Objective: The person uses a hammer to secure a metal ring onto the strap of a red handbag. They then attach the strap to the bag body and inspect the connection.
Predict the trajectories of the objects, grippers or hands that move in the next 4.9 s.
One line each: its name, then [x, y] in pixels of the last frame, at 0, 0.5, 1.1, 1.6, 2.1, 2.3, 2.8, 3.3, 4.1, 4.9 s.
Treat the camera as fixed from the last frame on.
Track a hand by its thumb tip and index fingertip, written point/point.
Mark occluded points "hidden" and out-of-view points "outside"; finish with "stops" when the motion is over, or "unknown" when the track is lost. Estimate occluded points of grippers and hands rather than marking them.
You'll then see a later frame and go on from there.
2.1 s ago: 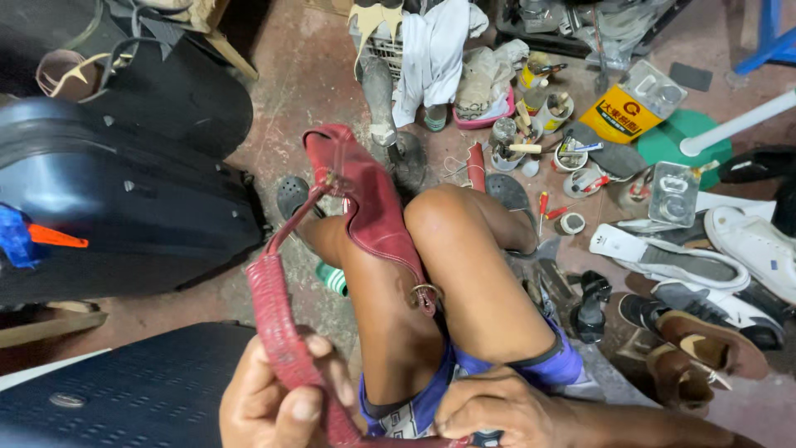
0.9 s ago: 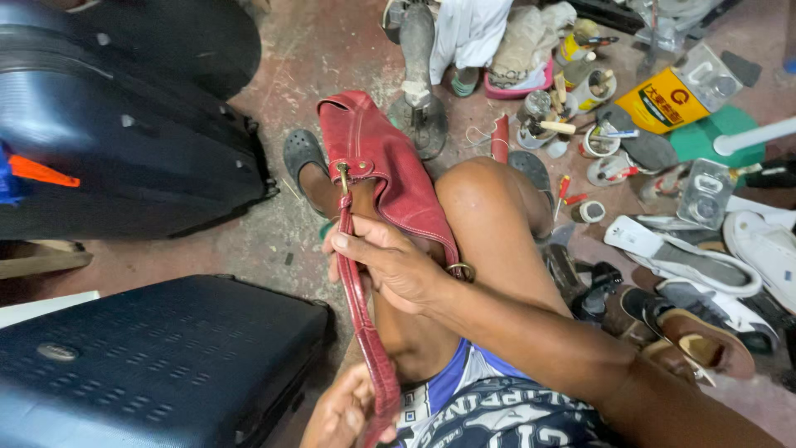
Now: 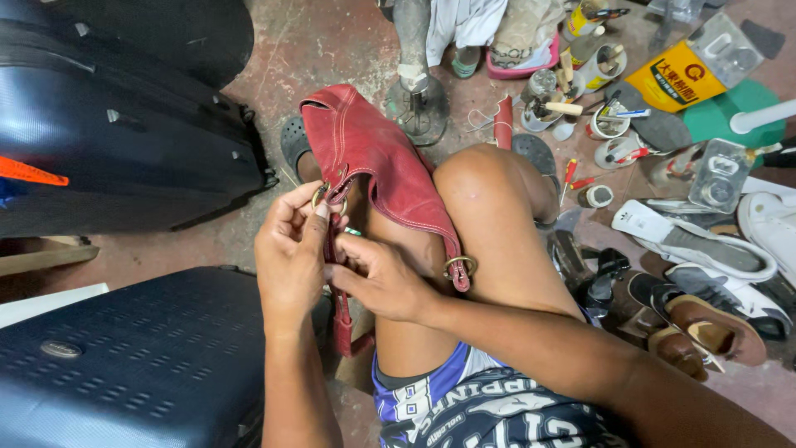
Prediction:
red leather strap: [342, 321] [324, 321] [323, 248] [323, 231] [321, 236] [321, 240] [316, 268] [317, 253] [318, 231] [312, 240]
brass ring: [326, 199] [307, 203] [302, 200] [297, 202] [293, 204] [293, 207] [296, 203] [298, 204] [288, 205] [292, 208]
left hand: [321, 207]/[322, 188] [313, 213]/[308, 199] [308, 216]/[293, 212] [306, 226]/[288, 219] [298, 228]/[288, 215] [294, 229]/[288, 211] [305, 228]/[288, 215] [316, 231]/[297, 219] [303, 227]/[284, 209] [292, 227]/[285, 213]
right hand: [329, 269]/[338, 270] [357, 211]/[340, 234] [344, 216]/[338, 233] [322, 242]/[319, 232] [321, 252]/[323, 248] [321, 252]/[322, 249] [319, 248]/[316, 250] [321, 248]/[310, 241] [320, 260]/[317, 256] [313, 261]/[322, 259]

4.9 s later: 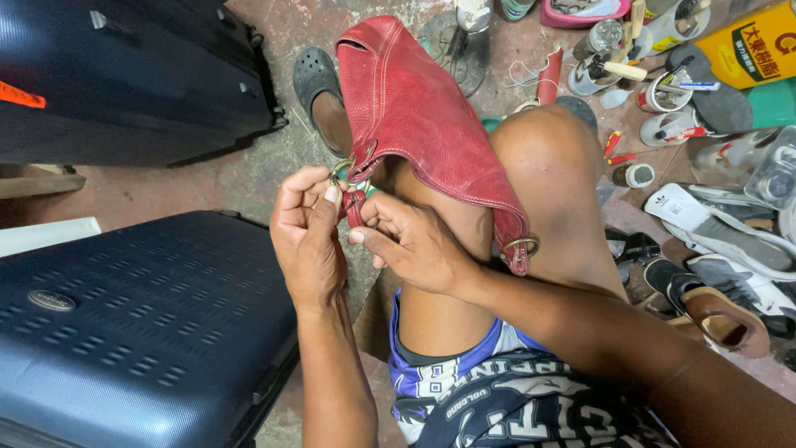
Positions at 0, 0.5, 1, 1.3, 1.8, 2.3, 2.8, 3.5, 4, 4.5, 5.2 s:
red leather handbag: [420, 118] [422, 110] [421, 116] [400, 118] [459, 117] [466, 115] [453, 114] [455, 121] [454, 118] [485, 120] [491, 182]
red leather strap: [354, 209] [353, 216] [348, 238] [352, 270] [360, 330] [371, 280] [407, 342] [401, 329] [446, 402] [422, 402] [635, 327]
brass ring: [342, 173] [342, 169] [329, 177] [321, 181] [377, 152] [407, 164] [376, 173] [372, 171] [651, 145] stops
brass ring: [520, 248] [520, 248] [520, 248] [520, 248] [520, 248] [520, 248] [520, 248] [520, 248] [520, 248] [529, 264] [500, 277]
left hand: [331, 192]/[323, 174] [328, 185]/[329, 161] [305, 188]/[304, 172] [304, 200]/[314, 182] [335, 193]/[344, 179] [347, 178]/[363, 163] [339, 198]/[370, 196] [349, 193]/[371, 184] [467, 245]/[465, 223] [551, 275]/[548, 263] [501, 286]/[502, 277]
right hand: [355, 235]/[363, 233] [354, 248]/[349, 241] [364, 278]/[346, 240] [360, 286]/[355, 271] [392, 374]/[386, 349] [412, 365]/[398, 337] [437, 403]/[419, 369] [412, 380]/[411, 346] outside/[413, 389] outside [678, 413]/[549, 273]

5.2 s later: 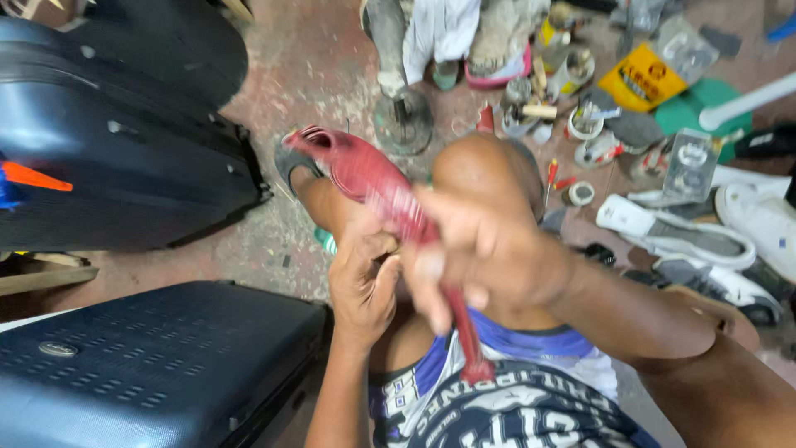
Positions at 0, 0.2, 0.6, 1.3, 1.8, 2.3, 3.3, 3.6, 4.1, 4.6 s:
red leather handbag: [352, 168] [380, 218] [443, 337] [457, 247] [485, 216] [471, 205] [453, 240] [484, 274] [541, 328] [570, 325]
red leather strap: [410, 218] [405, 72] [424, 106] [610, 97] [626, 136] [610, 141] [495, 161] [513, 166] [601, 196] [724, 215]
brass ring: [409, 257] [392, 258] [430, 279] [536, 313] [510, 316] [518, 296] hidden hidden hidden outside
left hand: [397, 255]/[395, 246] [387, 267]/[387, 264] [421, 284]/[422, 275] [531, 308]/[532, 295] [508, 276]/[512, 269] [515, 265]/[510, 256] [509, 321]/[510, 304] [546, 358]/[551, 347] [624, 438]/[647, 427] outside
right hand: [424, 253]/[370, 203] [431, 185]/[361, 87] [420, 207]/[386, 106] [569, 191]/[550, 150] [555, 209]/[548, 201] [556, 219]/[549, 213] [480, 258]/[483, 243] [496, 277]/[505, 257] [548, 295]/[539, 281] [557, 282]/[539, 263]

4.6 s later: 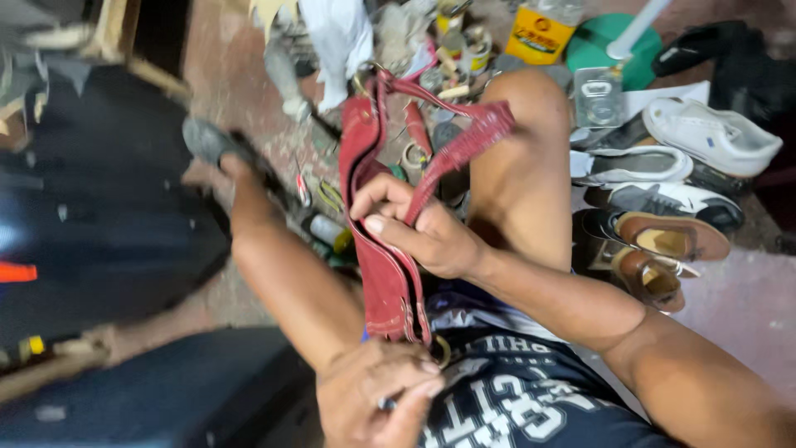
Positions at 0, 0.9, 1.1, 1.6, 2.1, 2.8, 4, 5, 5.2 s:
red leather handbag: [383, 255] [251, 284] [252, 282] [254, 261] [263, 221] [299, 224] [313, 209] [322, 203] [330, 207]
red leather strap: [479, 131] [264, 177] [232, 134] [263, 104] [241, 81] [242, 106] [341, 80] [326, 82] [322, 101]
brass ring: [438, 352] [246, 368] [247, 373] [273, 326] [296, 283] [320, 267] hidden hidden hidden
left hand: [443, 370]/[425, 362] [249, 364]/[213, 369] [246, 379]/[223, 379] [249, 345]/[246, 343] [295, 288]/[273, 283] [287, 223]/[330, 210] [429, 265]/[409, 266] [417, 264]/[408, 266] [416, 275]/[409, 273]
right hand: [370, 225]/[357, 214] [210, 270]/[202, 265] [253, 225]/[261, 230] [335, 129]/[337, 151] [301, 153]/[286, 154] [287, 176]/[277, 179] [302, 32]/[329, 135] [298, 12]/[299, 122] [291, 19]/[264, 109]

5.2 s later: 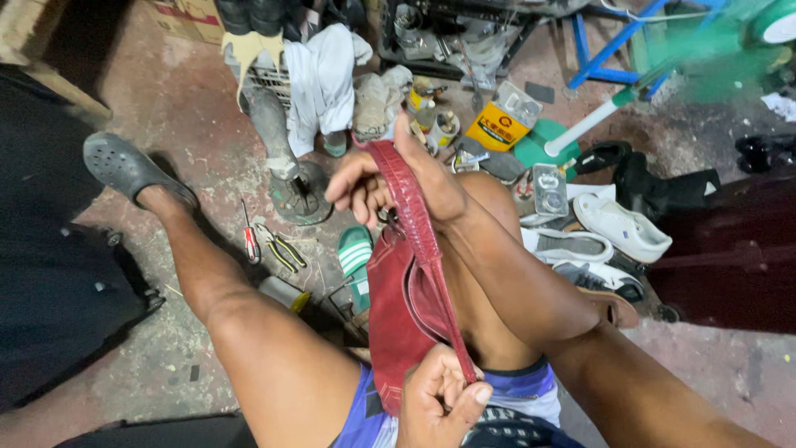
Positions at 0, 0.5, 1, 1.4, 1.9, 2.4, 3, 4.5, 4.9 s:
red leather handbag: [404, 311] [408, 301] [399, 299] [372, 296] [366, 298] [348, 282] [360, 332] [291, 283] [288, 273]
red leather strap: [404, 193] [416, 181] [418, 181] [400, 202] [391, 184] [388, 255] [352, 219] [307, 224] [348, 270]
brass ring: hidden hidden [441, 408] [419, 404] [402, 383] [402, 336] [403, 288] hidden [282, 229]
left hand: [485, 385]/[471, 381] [476, 384]/[458, 382] [408, 362]/[435, 352] [382, 361]/[404, 348] [352, 358]/[365, 328] [395, 339]/[389, 317] [227, 247]/[228, 227] [273, 228]/[280, 231] [269, 223]/[276, 221]
right hand: [411, 114]/[339, 194] [414, 107]/[362, 179] [417, 119]/[388, 170] [441, 168]/[380, 213] [414, 227]/[413, 253] [406, 362]/[395, 300] [401, 321]/[372, 279] [307, 238]/[305, 224] [299, 238]/[305, 244]

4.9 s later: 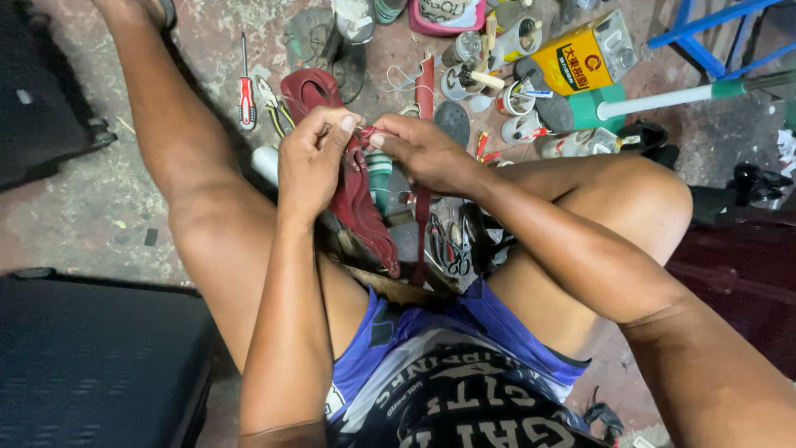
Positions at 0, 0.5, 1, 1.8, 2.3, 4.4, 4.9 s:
red leather handbag: [351, 187] [364, 167] [371, 180] [386, 146] [405, 122] hidden hidden
red leather strap: [423, 205] [377, 141] [384, 132] [424, 125] hidden hidden hidden
brass ring: [358, 124] [367, 125] [367, 120] [411, 127] hidden hidden hidden
left hand: [353, 113]/[358, 112] [358, 113]/[360, 104] [392, 142]/[373, 84] [403, 150]/[405, 106] [425, 167]/[430, 137] unknown
right hand: [373, 142]/[372, 151] [378, 143]/[374, 155] [388, 132]/[385, 148] [435, 120]/[426, 110] [465, 143]/[451, 132] [368, 156]/[398, 146] [370, 237]/[373, 233]

